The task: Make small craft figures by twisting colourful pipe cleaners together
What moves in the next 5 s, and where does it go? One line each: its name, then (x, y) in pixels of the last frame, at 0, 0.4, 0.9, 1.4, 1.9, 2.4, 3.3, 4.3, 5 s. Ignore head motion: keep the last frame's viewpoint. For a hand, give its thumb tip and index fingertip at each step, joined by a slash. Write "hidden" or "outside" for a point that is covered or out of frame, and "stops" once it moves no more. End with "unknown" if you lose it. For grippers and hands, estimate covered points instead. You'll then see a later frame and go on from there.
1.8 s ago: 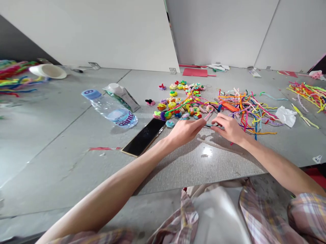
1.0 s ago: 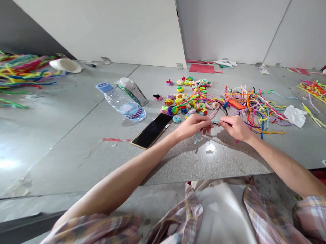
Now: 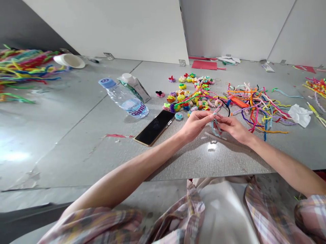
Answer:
light blue pipe cleaner: (214, 127) (213, 127) (210, 128) (211, 128) (211, 127) (222, 120) (220, 112) (216, 121) (217, 124)
light blue pipe cleaner: (288, 96) (288, 96) (288, 96) (288, 96) (288, 96) (288, 96) (285, 89) (227, 126) (222, 124)
left hand: (217, 116)/(218, 120) (215, 115)/(215, 120) (216, 116)/(214, 123) (215, 116)/(215, 122) (215, 115)/(213, 121) (207, 122)/(208, 126) (214, 115)/(215, 114) (220, 96)/(218, 101) (221, 98)/(217, 103)
right hand: (215, 125)/(214, 129) (214, 126)/(214, 130) (214, 127)/(213, 131) (213, 126)/(213, 132) (214, 126)/(216, 135) (230, 117)/(233, 122) (287, 90)/(289, 89) (220, 112)/(221, 121) (218, 115)/(221, 121)

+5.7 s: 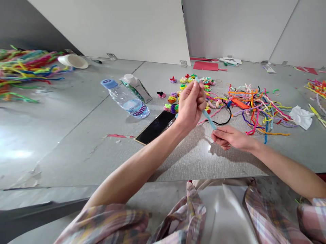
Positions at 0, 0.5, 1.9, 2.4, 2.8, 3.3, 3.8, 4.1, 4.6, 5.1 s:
light blue pipe cleaner: (206, 115) (199, 122) (207, 133) (208, 130) (206, 125) (209, 131) (208, 131) (215, 131) (218, 129) (219, 128)
light blue pipe cleaner: (208, 117) (197, 128) (198, 132) (199, 132) (194, 134) (203, 132) (200, 133) (206, 131) (209, 129) (212, 129)
short green pipe cleaner: (276, 91) (276, 91) hidden (258, 75) (205, 101) (205, 110) (208, 116) stops
left hand: (198, 78)/(201, 89) (198, 83)/(198, 91) (212, 103)/(211, 107) (212, 101)/(212, 105) (211, 101)/(214, 103) (212, 102)/(211, 109) (212, 104)/(212, 109) (209, 103)/(210, 109) (206, 101)/(208, 108) (206, 102)/(208, 109)
right hand: (212, 130)/(216, 142) (275, 85)/(269, 86) (270, 90)/(274, 88) (261, 80)/(259, 80) (214, 108)/(219, 107) (209, 115)/(212, 121) (203, 128)/(210, 128) (208, 125)/(210, 121) (210, 124)/(212, 122) (211, 124)/(212, 123)

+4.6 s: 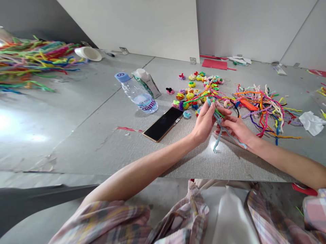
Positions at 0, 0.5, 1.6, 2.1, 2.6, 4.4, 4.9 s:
light blue pipe cleaner: (226, 129) (227, 128) (222, 132) hidden hidden (218, 137) (217, 136)
light blue pipe cleaner: (220, 130) (223, 130) (220, 134) hidden hidden (214, 139) (213, 137)
right hand: (218, 124)/(220, 122) (219, 124)/(220, 123) (219, 118)/(219, 121) (222, 116)/(224, 120) (219, 120)/(220, 121) (221, 123)/(222, 128) (222, 119)/(220, 118)

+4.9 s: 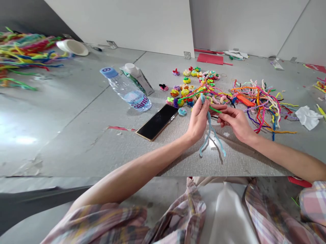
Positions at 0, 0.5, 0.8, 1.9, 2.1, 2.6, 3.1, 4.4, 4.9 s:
right hand: (217, 115)/(216, 115) (223, 113)/(220, 114) (219, 116)/(220, 118) (217, 117)/(218, 118) (219, 115)/(220, 118) (220, 111)/(224, 114) (219, 112)/(222, 117) stops

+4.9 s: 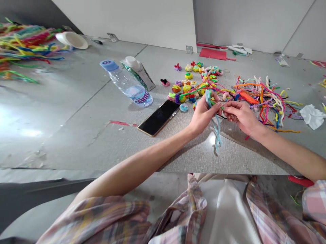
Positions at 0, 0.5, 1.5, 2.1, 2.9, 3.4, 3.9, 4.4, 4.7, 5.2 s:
light blue pipe cleaner: (218, 125) (216, 125) (219, 125) (215, 120) (205, 108) (208, 109) (215, 110) (216, 114) (214, 114) (212, 112)
light blue pipe cleaner: (216, 129) (214, 128) (217, 128) (213, 122) (204, 110) (206, 111) (213, 110) (214, 114) (213, 114) (211, 112)
short green pipe cleaner: (214, 104) (219, 107) (215, 110) (213, 103) (208, 117) (231, 99) (231, 104) stops
left hand: (225, 100)/(218, 102) (217, 94)/(216, 105) (214, 93)/(217, 103) (207, 89)/(210, 96) (188, 79)/(195, 84) (195, 80)/(200, 87) (208, 86)/(212, 94) (203, 78)/(208, 91) (201, 75)/(205, 89) (196, 72)/(199, 86)
right hand: (222, 108)/(224, 111) (222, 110)/(224, 113) (216, 117)/(219, 117) (217, 117)/(219, 118) (213, 127)/(217, 130) (240, 104)/(239, 106) (210, 119)/(215, 124) (214, 117)/(219, 128) (216, 123)/(211, 126) (214, 123)/(212, 128)

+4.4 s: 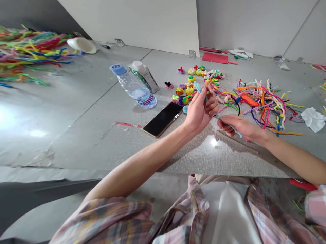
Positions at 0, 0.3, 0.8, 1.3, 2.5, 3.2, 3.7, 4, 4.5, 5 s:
light blue pipe cleaner: (218, 117) (216, 116) (214, 114) (227, 113) (221, 113) (225, 114) (227, 109) (228, 109) (227, 101) (218, 93)
light blue pipe cleaner: (216, 117) (215, 116) (213, 114) (226, 114) (216, 118) (223, 116) (226, 109) (227, 110) (226, 101) (217, 93)
left hand: (206, 82)/(211, 94) (205, 79)/(208, 92) (199, 77)/(203, 89) (226, 110)/(227, 103) (223, 97)/(225, 108) (225, 100)/(222, 113) (227, 104)/(225, 112) (230, 105)/(223, 114) (225, 101)/(219, 112) (216, 93)/(214, 105)
right hand: (217, 119)/(221, 129) (218, 125)/(213, 128) (216, 125)/(214, 130) (228, 115)/(234, 123) (216, 116)/(222, 123) (228, 107)/(227, 107) (230, 108)/(233, 110) (228, 110)/(231, 112) (231, 102)/(232, 100) (245, 95)/(242, 95)

